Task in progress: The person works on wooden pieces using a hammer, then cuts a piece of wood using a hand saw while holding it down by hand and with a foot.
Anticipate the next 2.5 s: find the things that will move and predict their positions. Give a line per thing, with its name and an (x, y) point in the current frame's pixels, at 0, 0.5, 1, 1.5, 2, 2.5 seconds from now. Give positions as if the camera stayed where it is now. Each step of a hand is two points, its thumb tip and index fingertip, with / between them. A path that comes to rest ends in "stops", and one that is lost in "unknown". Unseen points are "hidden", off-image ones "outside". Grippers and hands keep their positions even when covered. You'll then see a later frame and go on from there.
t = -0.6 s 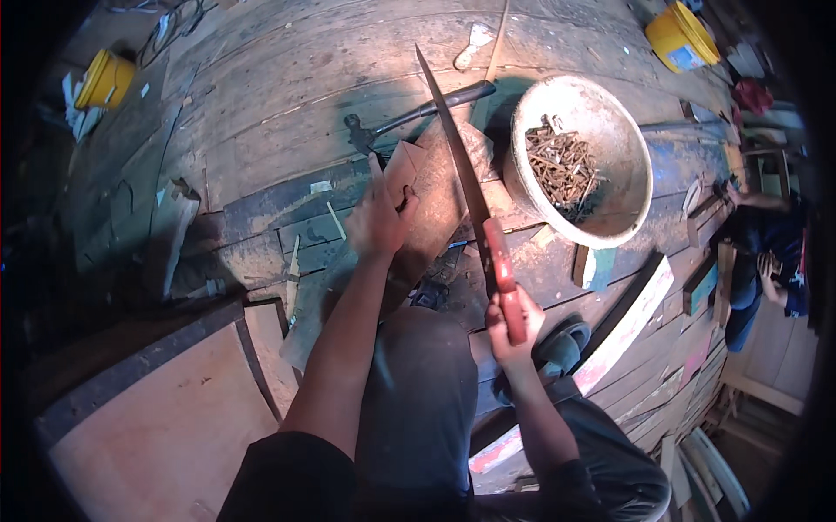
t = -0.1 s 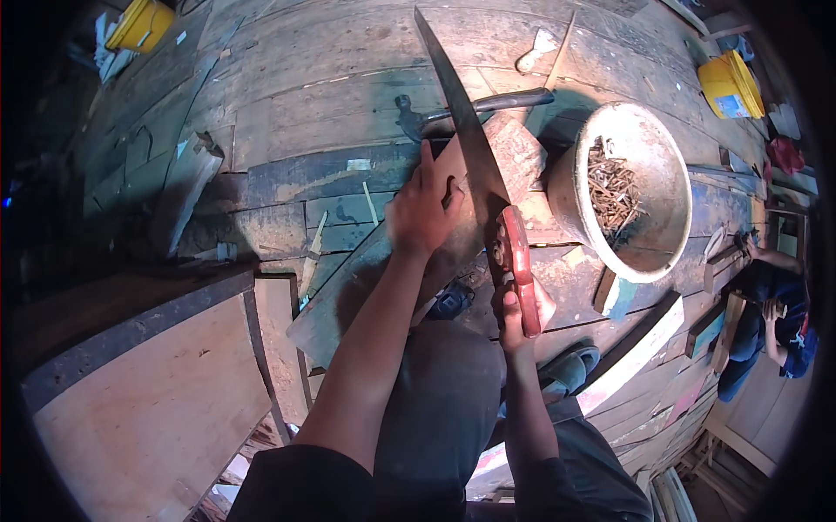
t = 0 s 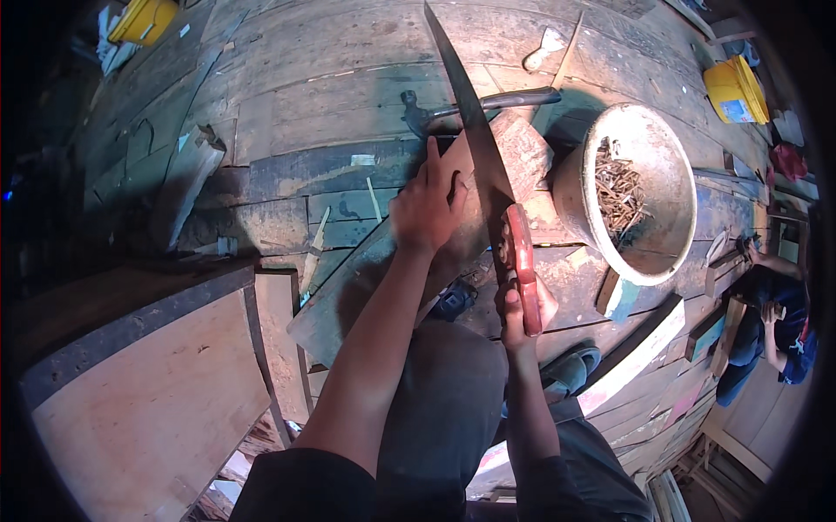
hand saw with red handle: (495, 187) (503, 216) (533, 238) (529, 255) stops
small flat wood piece: (453, 162) (459, 167) (500, 140) stops
left hand: (459, 181)/(428, 139) (467, 179)/(445, 137) (502, 155)/(486, 107) stops
right hand: (507, 288)/(507, 266) (496, 319)/(494, 323) (514, 341)/(511, 342) (517, 369)/(520, 373) (512, 367)/(512, 372) (510, 372)/(514, 375)

